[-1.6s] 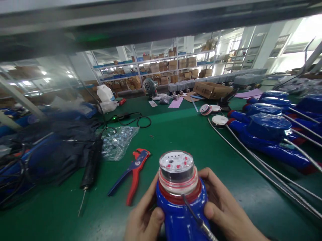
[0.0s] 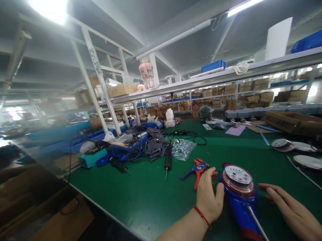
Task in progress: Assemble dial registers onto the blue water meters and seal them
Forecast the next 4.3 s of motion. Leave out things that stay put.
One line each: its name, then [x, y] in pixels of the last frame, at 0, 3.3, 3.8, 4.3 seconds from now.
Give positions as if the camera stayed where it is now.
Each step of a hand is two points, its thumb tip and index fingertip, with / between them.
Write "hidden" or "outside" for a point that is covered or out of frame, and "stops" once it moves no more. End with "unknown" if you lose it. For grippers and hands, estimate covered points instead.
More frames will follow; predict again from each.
right hand: [269, 192]/[261, 187] [262, 191]/[256, 191] [255, 192]/[251, 189] [269, 186]/[261, 177]

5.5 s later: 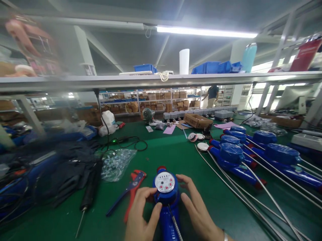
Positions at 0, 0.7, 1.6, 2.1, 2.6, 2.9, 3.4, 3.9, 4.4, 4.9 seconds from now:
blue water meter with dial and metal cable: [167, 199] [166, 200] [167, 203] [167, 206] [170, 206] [175, 212] stops
blue plastic retaining ring: [166, 189] [165, 190] [166, 191] [166, 191] [166, 190] [173, 192] hidden hidden hidden hidden
left hand: [160, 204]/[159, 192] [166, 199]/[156, 177] [166, 199]/[157, 178] [162, 200]/[154, 179] [166, 198]/[154, 181] [170, 206]/[183, 199] [172, 200]/[182, 193] [171, 199]/[180, 193] [172, 198]/[180, 191] [172, 199]/[178, 195]
right hand: [183, 194]/[180, 178] [174, 196]/[174, 177] [173, 194]/[177, 171] [176, 194]/[174, 176] [180, 189]/[174, 174] outside/[182, 204] [193, 214]/[193, 213] [184, 203]/[183, 207] [184, 204]/[182, 209] [181, 202]/[182, 208]

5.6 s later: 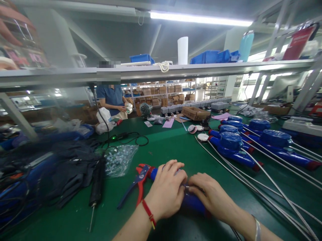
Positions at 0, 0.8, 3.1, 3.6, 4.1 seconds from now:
blue water meter with dial and metal cable: [185, 197] [185, 197] [178, 190] [178, 187] [178, 186]
red and blue wire stripper: [139, 180] [139, 180] hidden [169, 136] [160, 128]

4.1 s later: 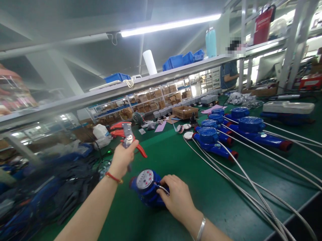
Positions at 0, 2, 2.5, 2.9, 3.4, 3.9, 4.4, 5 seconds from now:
blue water meter with dial and metal cable: [149, 189] hidden hidden hidden [151, 194] [155, 192] [153, 200] [149, 198]
blue meter lid with plastic film: hidden hidden hidden outside [145, 181] [151, 178] [145, 178] [145, 178]
red and blue wire stripper: [128, 140] [123, 202] stops
left hand: [140, 142]/[133, 150] outside outside outside [148, 168]/[149, 168] [154, 183]/[154, 168] [146, 199]/[148, 180] [117, 184]/[117, 176]

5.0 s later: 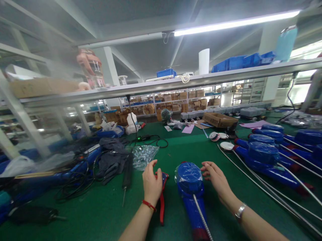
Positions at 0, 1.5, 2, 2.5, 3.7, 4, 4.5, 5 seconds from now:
blue water meter with dial and metal cable: [192, 194] [192, 194] [192, 194] [192, 194] [194, 201] stops
small metal hinge pin: hidden hidden hidden [184, 196] [188, 191] [187, 191] [188, 191] [192, 192]
right hand: [206, 166]/[203, 167] [202, 169]/[199, 167] [207, 172]/[206, 159] [207, 178]/[203, 167] [193, 192]/[189, 170] [193, 192]/[189, 171] [198, 182]/[193, 166] [197, 183]/[192, 168]

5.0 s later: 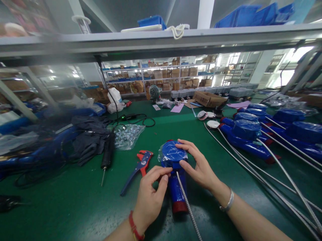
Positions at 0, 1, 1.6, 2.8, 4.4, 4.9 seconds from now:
blue water meter with dial and metal cable: [176, 176] [188, 176] [207, 184] [199, 178] [198, 175] [180, 163]
blue meter lid with plastic film: [173, 152] [199, 164] [220, 200] [212, 197] [214, 190] [185, 145]
red and blue wire stripper: [139, 168] [139, 168] [139, 168] [180, 213] hidden [149, 156]
left hand: [167, 174]/[173, 171] [182, 194]/[187, 165] [195, 209]/[223, 199] outside/[182, 213] unknown
right hand: [180, 161]/[177, 146] [209, 175]/[201, 158] [226, 221]/[201, 164] [218, 227]/[200, 161] [223, 219]/[201, 156] [195, 141]/[190, 136]

